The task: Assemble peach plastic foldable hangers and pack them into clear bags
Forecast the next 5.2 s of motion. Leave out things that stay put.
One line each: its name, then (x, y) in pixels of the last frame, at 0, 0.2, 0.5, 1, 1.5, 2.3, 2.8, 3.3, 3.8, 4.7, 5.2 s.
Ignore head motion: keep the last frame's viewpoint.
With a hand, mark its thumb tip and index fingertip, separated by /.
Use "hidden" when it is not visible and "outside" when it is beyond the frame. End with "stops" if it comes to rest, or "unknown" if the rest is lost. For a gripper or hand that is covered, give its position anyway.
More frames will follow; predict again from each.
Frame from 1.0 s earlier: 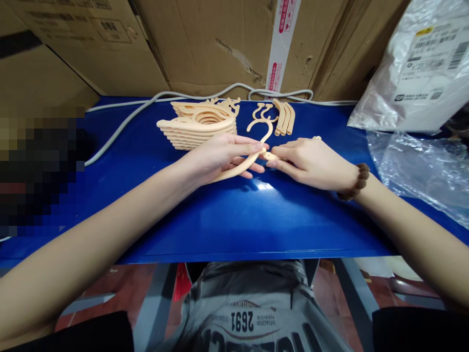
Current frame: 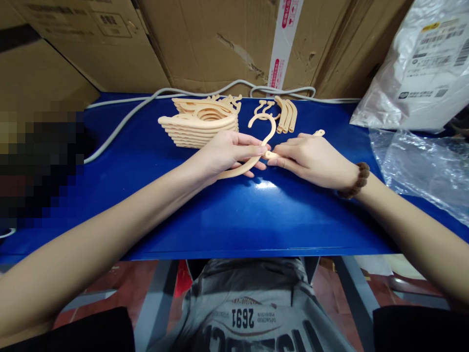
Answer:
peach foldable hanger: (262, 152) (262, 152) (262, 151) (263, 151) (266, 155) (268, 162) (270, 153) (278, 160) (284, 163) stops
left hand: (268, 150)/(271, 150) (270, 150)/(272, 152) (267, 149)/(272, 149) (264, 149)/(274, 159) (268, 153)/(274, 165) (270, 168)/(258, 165) (269, 163)/(258, 158) (275, 178)/(266, 167) (277, 180)/(270, 178) (275, 175)/(274, 174) (277, 177)/(275, 176)
right hand: (268, 158)/(278, 166) (268, 160)/(281, 167) (268, 158)/(285, 166) (270, 158)/(286, 168) (270, 161)/(282, 169) (273, 172)/(284, 137) (274, 155)/(280, 115) (276, 149)/(276, 148) (286, 152)/(282, 146) (283, 132)/(276, 121) (276, 130)/(272, 120)

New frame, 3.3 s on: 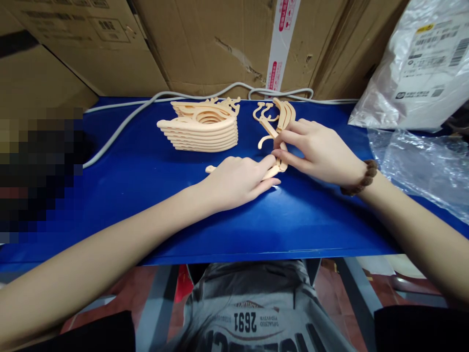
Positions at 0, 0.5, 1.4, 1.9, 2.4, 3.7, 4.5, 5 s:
peach foldable hanger: (277, 161) (283, 164) stops
left hand: (275, 179)/(265, 169) (277, 182)/(269, 180) (275, 177)/(274, 176) stops
right hand: (275, 151)/(275, 150) (286, 153)/(281, 148) (282, 133)/(275, 123) (275, 132)/(270, 122) (278, 132)/(271, 123) (285, 118)/(292, 129) (289, 120)/(288, 118) (206, 109)/(207, 111)

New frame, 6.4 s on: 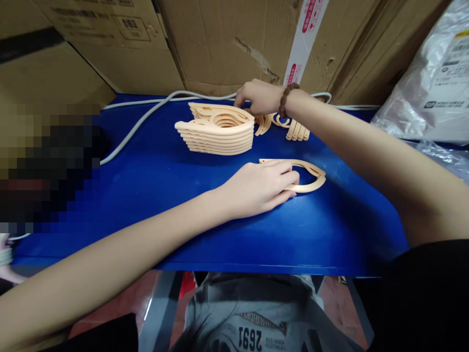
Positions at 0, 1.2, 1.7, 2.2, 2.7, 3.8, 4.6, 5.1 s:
peach foldable hanger: (303, 175) (306, 174) (306, 174) (303, 168) (308, 162) (312, 158) (314, 155) (310, 157)
small peach hanger clip: hidden (300, 145) (289, 150) (289, 155) (276, 162) (271, 165) (267, 171) (268, 172)
left hand: (294, 190)/(290, 187) (303, 152)/(314, 136) (270, 162)/(274, 161) (270, 164)/(279, 159) (260, 167)/(268, 169) (271, 161)/(259, 175) (278, 185)/(258, 182) (274, 181)/(253, 172)
right hand: (230, 110)/(228, 100) (298, 155)/(302, 141) (304, 146)/(307, 151) (287, 188)/(289, 190) (287, 187)/(282, 179) (289, 183)/(284, 175) (288, 181)/(287, 172) (290, 180)/(291, 177)

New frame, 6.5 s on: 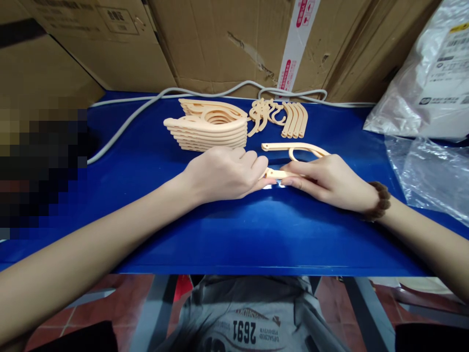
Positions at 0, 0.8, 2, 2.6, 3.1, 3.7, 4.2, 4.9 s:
small peach hanger clip: (264, 173) (260, 174) (262, 180) (261, 174) (261, 174) (262, 175) (243, 154) (278, 176)
left hand: (276, 178)/(248, 172) (266, 176)/(246, 173) (269, 181)/(249, 178) (266, 172)/(253, 173) (265, 170)/(257, 169) (264, 174)/(255, 175) (258, 189)/(260, 195) (261, 173)/(267, 185)
right hand: (285, 182)/(281, 181) (284, 180)/(281, 175) (284, 182)/(282, 175) (283, 178)/(286, 175) (295, 161)/(294, 160) (299, 155)/(294, 159) (307, 157)/(295, 152) (307, 156)/(298, 153)

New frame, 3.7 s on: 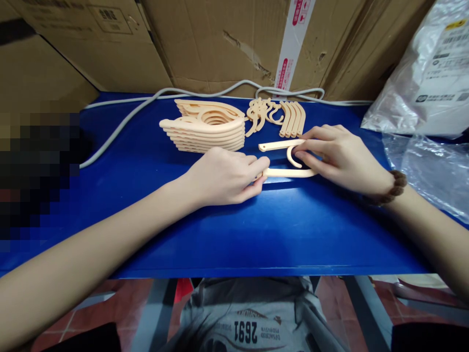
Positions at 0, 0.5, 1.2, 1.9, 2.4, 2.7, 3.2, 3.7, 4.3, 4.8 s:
peach foldable hanger: (295, 158) (299, 165) (298, 165) (296, 164) (292, 169) (287, 174) (284, 178) (278, 186) (266, 185) (266, 178)
small peach hanger clip: (260, 175) (241, 155) (276, 176) (275, 170) (274, 175) (273, 174) (270, 175) (268, 170) (271, 168) (274, 164)
left hand: (262, 174)/(253, 175) (256, 189)/(258, 196) (259, 173)/(265, 185) (265, 176)/(259, 173) (265, 175)/(265, 171) (266, 175)/(265, 172) (266, 174)/(268, 169) (259, 167)/(261, 157) (260, 174)/(262, 168) (261, 168)/(267, 164)
right hand: (297, 154)/(292, 158) (305, 156)/(294, 152) (305, 155)/(297, 152) (302, 155)/(302, 158) (298, 164)/(297, 166) (295, 171)/(296, 177) (291, 176)/(294, 182) (298, 187)/(285, 187) (281, 193)/(271, 191) (244, 102)/(234, 103)

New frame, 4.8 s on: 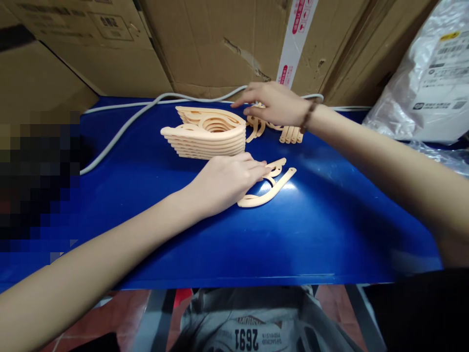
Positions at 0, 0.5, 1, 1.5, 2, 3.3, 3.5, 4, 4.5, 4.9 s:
peach foldable hanger: (267, 185) (267, 183) (267, 180) (268, 183) (267, 183) (270, 184) (270, 182) (267, 173) (268, 173) (261, 176)
small peach hanger clip: (253, 125) (253, 125) (252, 120) (251, 120) (307, 118) (314, 156) (314, 161) (313, 163) (308, 175) (307, 180)
left hand: (262, 175)/(268, 171) (258, 172)/(267, 170) (259, 169)/(266, 171) (260, 170)/(267, 176) (260, 171)/(267, 177) (284, 202)/(281, 189) (280, 195)/(276, 191) (277, 186)/(270, 186) (278, 183)/(273, 185) (261, 177)/(282, 160)
right hand: (244, 109)/(234, 109) (232, 108)/(227, 112) (245, 124)/(246, 112) (244, 123)/(245, 116) (287, 112)/(302, 100) (310, 150)/(304, 153) (310, 152)/(311, 159) (304, 166)/(309, 176) (293, 184)/(301, 189) (296, 185)/(306, 194)

